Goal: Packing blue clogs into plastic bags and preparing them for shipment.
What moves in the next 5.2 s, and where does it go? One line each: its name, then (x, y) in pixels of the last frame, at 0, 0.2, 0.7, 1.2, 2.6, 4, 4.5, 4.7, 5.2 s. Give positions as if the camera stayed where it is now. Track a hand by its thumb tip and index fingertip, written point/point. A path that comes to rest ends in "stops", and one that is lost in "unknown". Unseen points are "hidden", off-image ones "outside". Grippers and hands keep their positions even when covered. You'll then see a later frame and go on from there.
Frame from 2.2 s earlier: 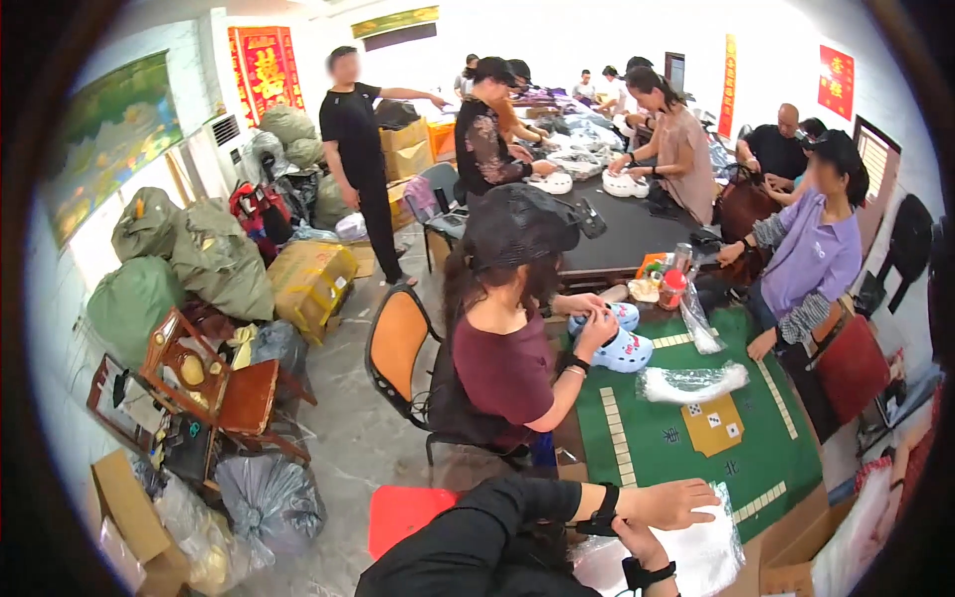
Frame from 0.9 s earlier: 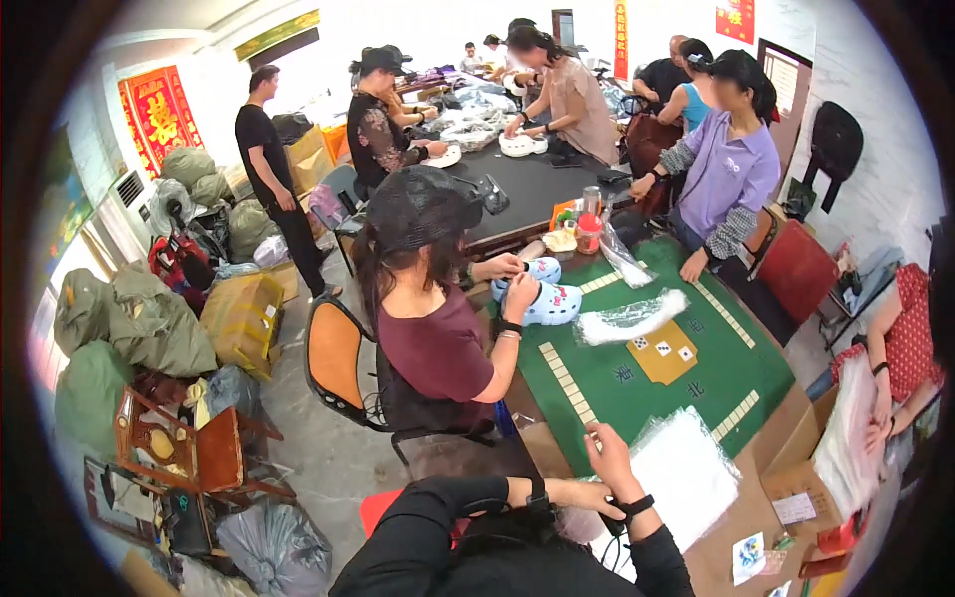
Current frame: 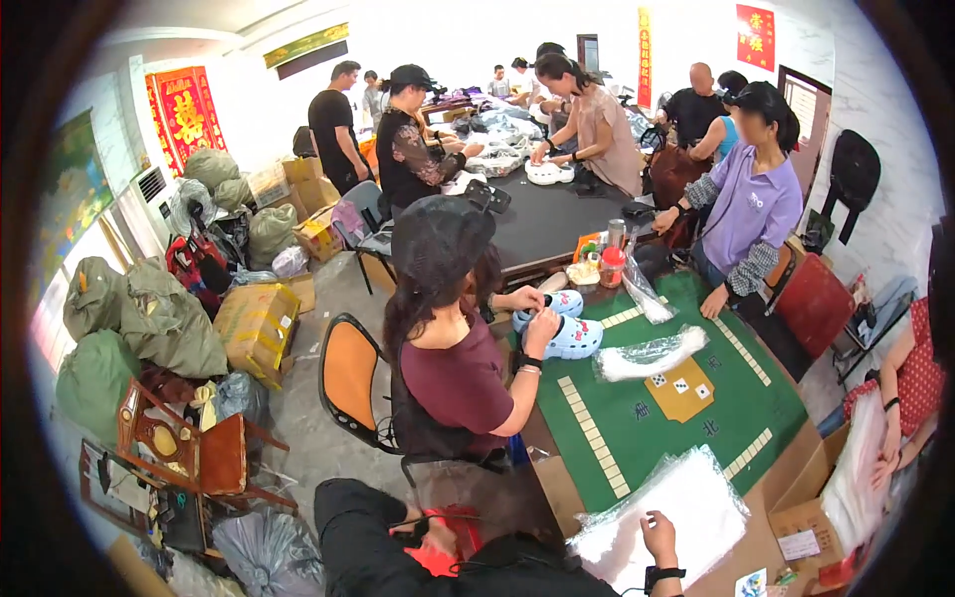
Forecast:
light blue clog with red charms: (558, 304) (558, 304) (558, 304) (558, 304) (558, 304) (558, 304) (558, 304) (558, 304) (575, 273)
light blue clog with multicolored charms: (570, 337) (570, 337) (570, 337) (570, 337) (570, 337) (570, 337) (570, 337) (570, 337) (581, 244)
left hand: (448, 549)/(445, 543) (445, 547)/(440, 542) (445, 542)/(438, 540) (452, 524)/(447, 524) (573, 463)/(558, 441) (554, 430)/(557, 421) (503, 358)/(491, 339) (517, 333)/(503, 302) (554, 350)/(541, 329)
right hand: (642, 521)/(649, 514) (639, 519)/(645, 513) (632, 524)/(639, 516) (637, 535)/(643, 528) (630, 473)/(642, 463) (621, 524)/(647, 518) (586, 424)/(571, 433) (576, 394)/(557, 394) (603, 370)/(577, 365)

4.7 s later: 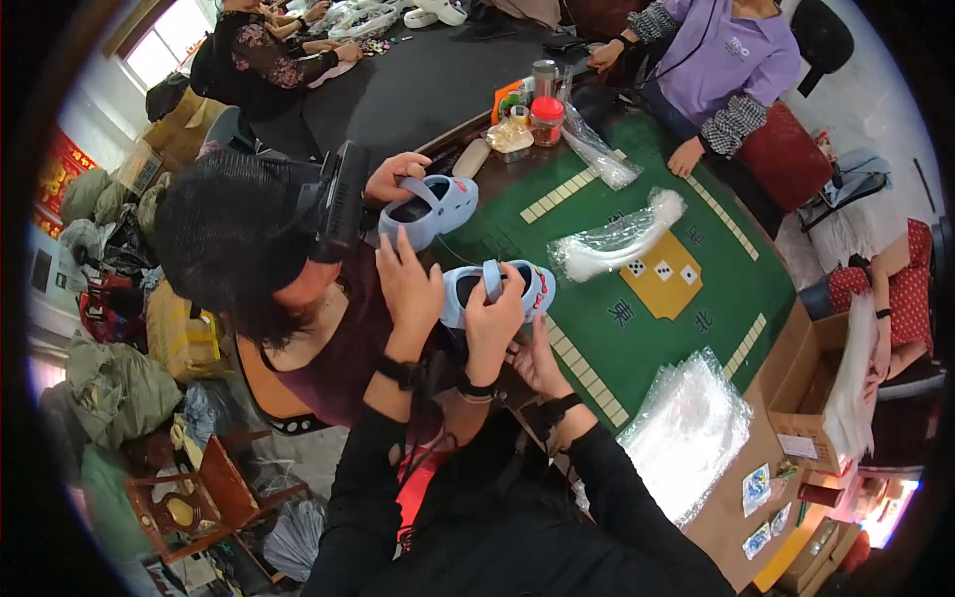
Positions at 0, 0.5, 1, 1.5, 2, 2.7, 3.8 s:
light blue clog with red charms: (430, 210) (507, 214) (567, 287) (566, 316) (580, 328) (666, 358) (677, 475)
light blue clog with multicolored charms: (504, 293) (531, 266) (617, 319) (605, 349) (629, 355) (709, 397) (716, 510)
left hand: (433, 265)/(400, 229) (491, 262)/(465, 232) (535, 309)/(549, 318) (530, 349)/(532, 346) (542, 362)/(548, 356) (622, 402)/(625, 383) (612, 513)/(628, 482)
right hand: (536, 316)/(510, 313) (564, 276)/(526, 271) (646, 335)/(622, 321) (630, 368)/(612, 367) (587, 384)/(600, 379) (659, 420)/(676, 417) (642, 497)/(684, 502)

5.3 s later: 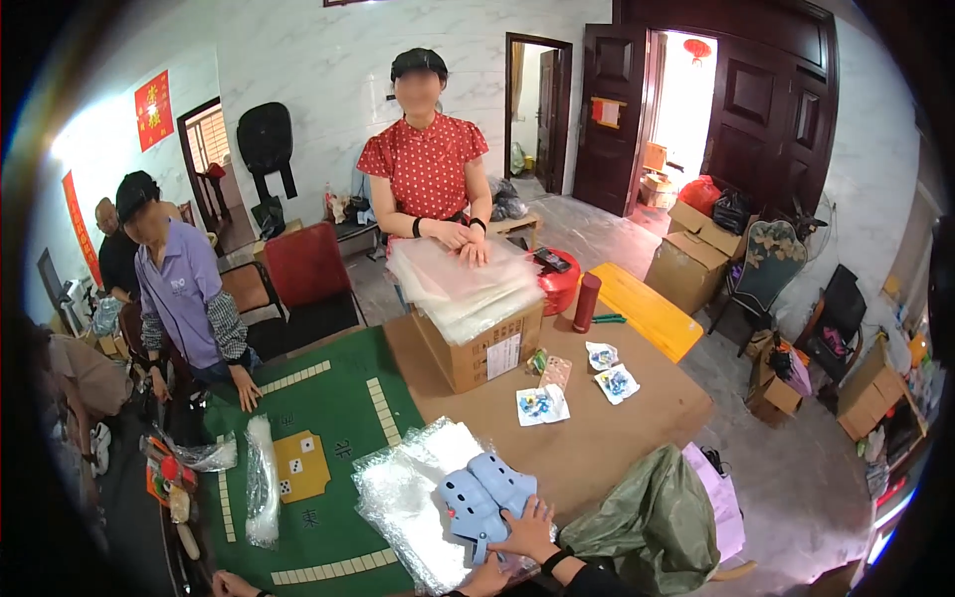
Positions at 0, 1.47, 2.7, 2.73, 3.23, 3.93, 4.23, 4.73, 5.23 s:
light blue clog with red charms: (472, 510) (489, 503) (477, 502) (476, 503) (470, 500) (467, 502) (467, 499) (479, 502) (486, 496)
light blue clog with multicolored charms: (504, 487) (514, 474) (507, 472) (506, 473) (507, 476) (507, 485) (508, 480) (507, 471) (515, 466)
left hand: (521, 571)/(507, 557) (507, 574)/(502, 558) (521, 553)/(495, 530) (518, 553)/(493, 531) (497, 535)/(481, 521) (488, 528)/(477, 519) (488, 524)/(478, 518) (523, 532)/(504, 524) (512, 565)/(508, 545)
right hand: (490, 546)/(505, 512) (507, 534)/(523, 490) (504, 523)/(519, 483) (500, 524)/(515, 483) (507, 523)/(522, 493) (534, 505)/(533, 505) (544, 499)/(534, 508) (535, 491)/(549, 492) (539, 490)/(557, 490)

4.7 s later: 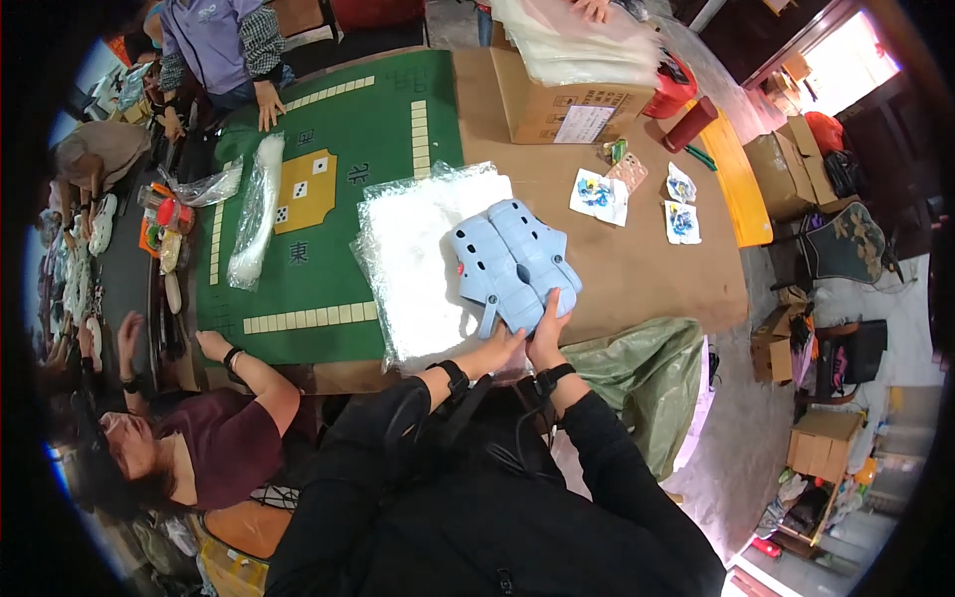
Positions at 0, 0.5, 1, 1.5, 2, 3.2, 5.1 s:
light blue clog with red charms: (492, 275) (502, 271) (508, 267) (500, 261) (524, 273) (503, 285) (517, 276)
light blue clog with multicolored charms: (537, 252) (547, 251) (552, 245) (543, 236) (561, 249) (548, 259) (558, 249)
left hand: (524, 331)/(507, 311) (495, 362)/(500, 337) (494, 363)/(505, 338) (489, 361)/(505, 339) (454, 347)/(460, 320) (501, 365)/(500, 350) (531, 328)/(524, 322)
right hand: (557, 290)/(566, 297) (561, 291)/(575, 300) (581, 279)/(571, 286) (576, 263)/(578, 273) (597, 280)/(602, 290) (527, 329)/(572, 284) (538, 328)/(568, 276)

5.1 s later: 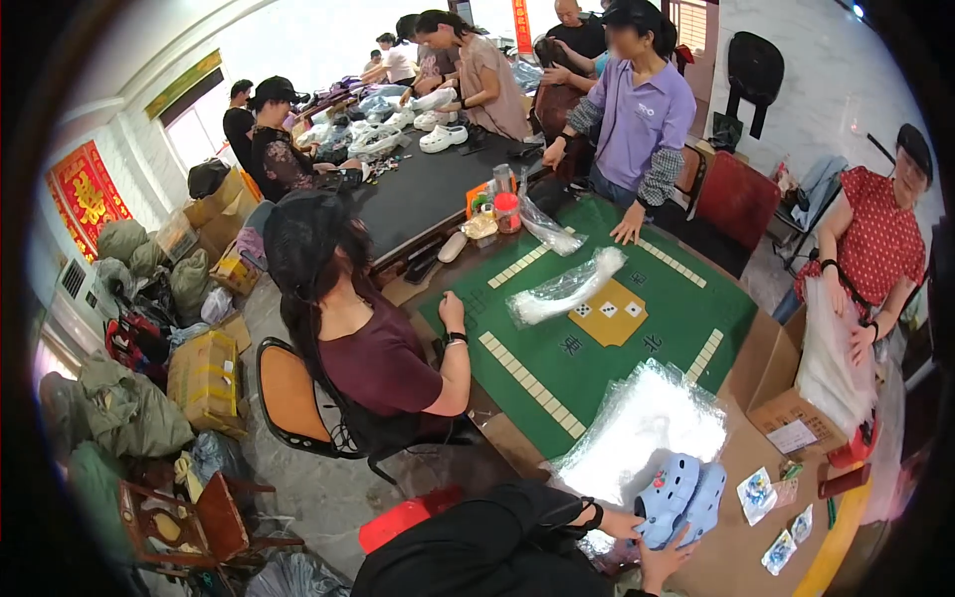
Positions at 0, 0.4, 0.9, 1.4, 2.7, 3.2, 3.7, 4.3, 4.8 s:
light blue clog with red charms: (666, 497) (668, 494) (664, 490) (668, 495) (653, 498) (652, 496) (630, 505) (628, 514) (639, 514)
clear plastic bag: hidden hidden hidden hidden (641, 443) (643, 434) (642, 404) (655, 413) (644, 405)
left hand: (638, 536)/(636, 529) (639, 535)/(638, 530) (617, 525)/(636, 512) (625, 536)/(645, 517) (585, 495)/(589, 490) (612, 491)/(630, 479) (597, 402)/(602, 396) (623, 443)/(639, 439) (602, 427)/(609, 421)
right hand: (639, 541)/(693, 525) (644, 540)/(692, 526) (643, 529)/(682, 516) (647, 536)/(687, 515) (666, 535)/(697, 538) (622, 543)/(680, 538) (638, 556)/(673, 536) (637, 554)/(668, 537) (648, 548)/(679, 539)

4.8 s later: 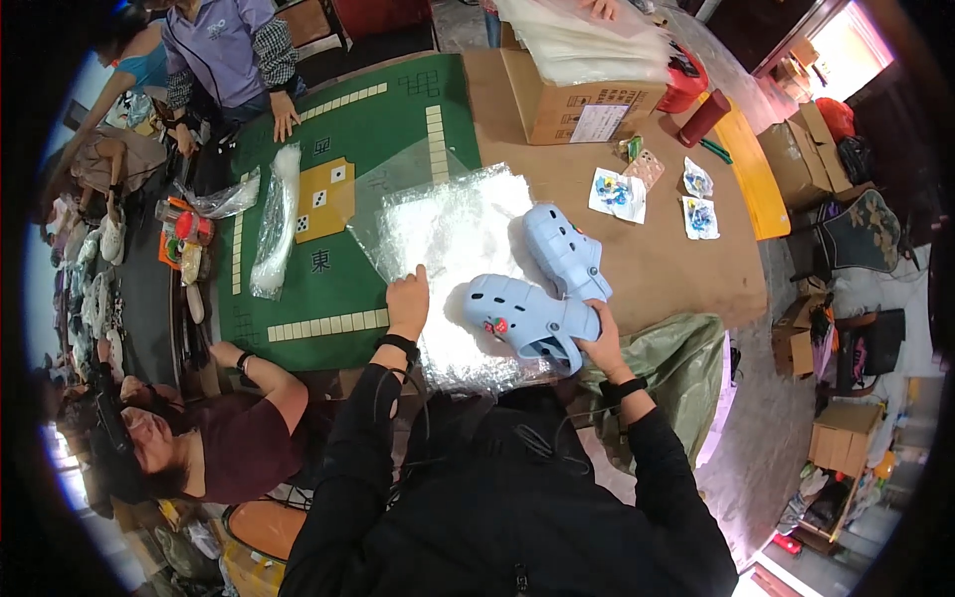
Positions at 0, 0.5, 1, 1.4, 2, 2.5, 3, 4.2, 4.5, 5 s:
light blue clog with red charms: (528, 316) (516, 320) (522, 294) (526, 294) (521, 291) (543, 278) (531, 281) (522, 276) (511, 288) (481, 283)
clear plastic bag: (430, 231) (403, 235) (427, 236) (434, 240) (422, 258) (434, 237) (443, 232) (434, 223) (442, 229) (433, 222)
left hand: (417, 287)/(416, 276) (429, 284)/(436, 267) (457, 288)/(463, 261) (475, 299)/(480, 290) (493, 305)/(492, 306) (448, 253)/(455, 242) (466, 262)/(482, 253) (531, 336)/(546, 320) (536, 304)/(521, 263) (512, 297)/(517, 285)
right hand: (570, 336)/(588, 303) (558, 337)/(577, 302) (559, 320)/(576, 289) (562, 320)/(582, 291) (560, 319)/(581, 288) (585, 317)/(602, 292) (576, 316)/(593, 290) (550, 319)/(575, 295) (540, 333)/(567, 308) (506, 334)/(533, 303)

